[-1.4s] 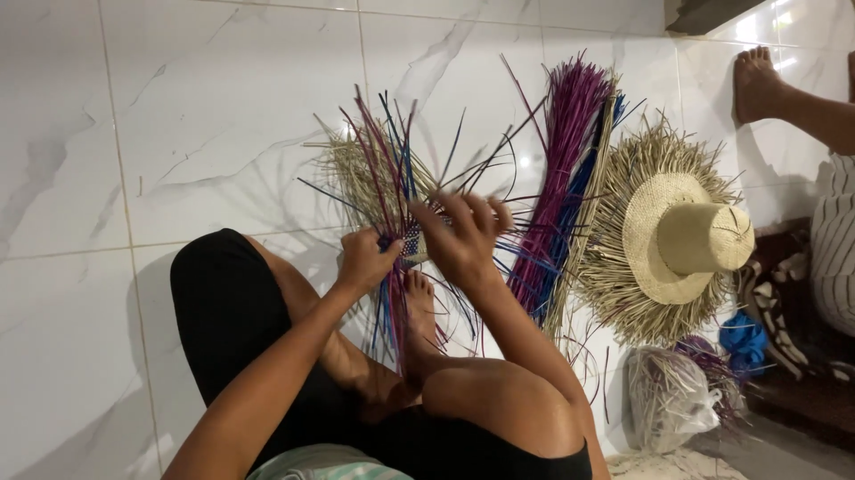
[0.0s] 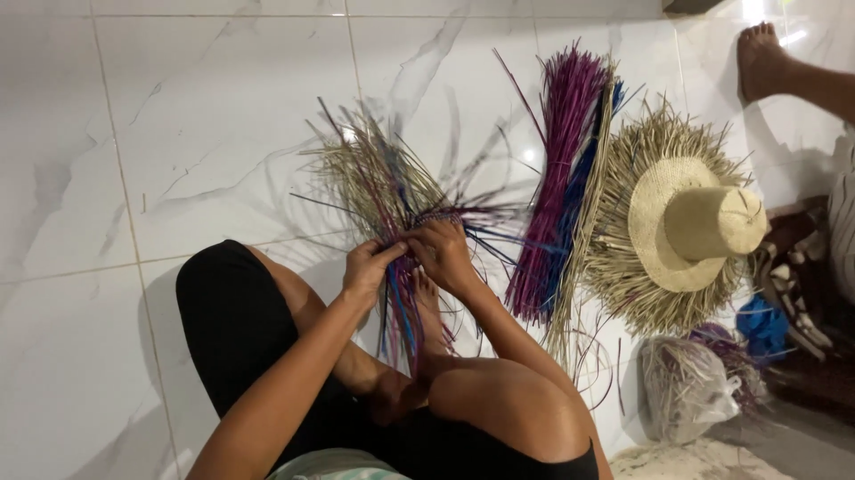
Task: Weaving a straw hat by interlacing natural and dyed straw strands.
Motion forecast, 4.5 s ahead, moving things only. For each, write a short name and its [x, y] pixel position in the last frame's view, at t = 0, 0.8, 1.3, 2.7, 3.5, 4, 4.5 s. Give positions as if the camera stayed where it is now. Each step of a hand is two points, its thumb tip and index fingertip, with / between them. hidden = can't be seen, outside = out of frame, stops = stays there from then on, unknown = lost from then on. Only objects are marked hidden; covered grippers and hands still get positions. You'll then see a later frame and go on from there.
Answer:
partly woven straw hat with purple and blue strands: [412, 236] [430, 238] [424, 236] [413, 243] [411, 240] stops
left hand: [408, 245]/[400, 249] [412, 241]/[402, 253] [390, 258]/[380, 253] [386, 247]/[384, 240] stops
right hand: [409, 243]/[405, 239] [394, 285]/[391, 282] [421, 259]/[419, 260] [402, 247]/[424, 211] [391, 243]/[404, 235] [402, 245]/[411, 247] [391, 237]/[408, 233]

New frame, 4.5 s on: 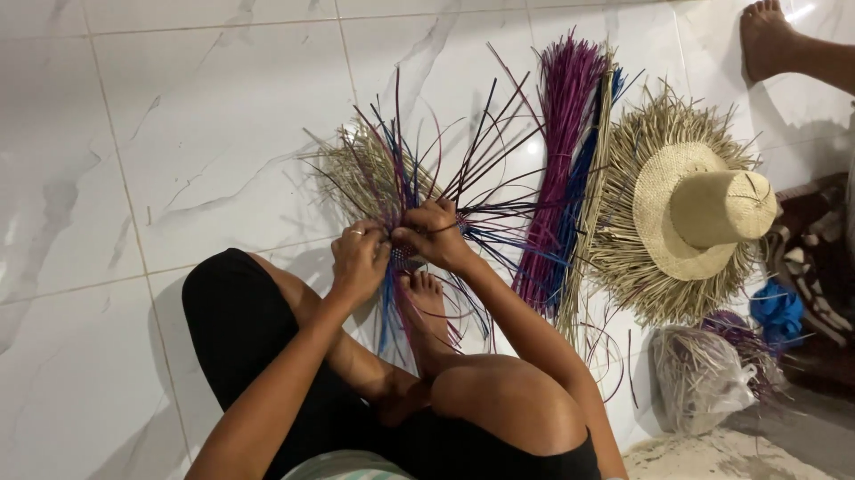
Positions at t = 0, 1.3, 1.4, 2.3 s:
right hand: [388, 238]/[405, 233] [406, 255]/[406, 254] [407, 252]/[409, 253] [402, 247]/[410, 246]

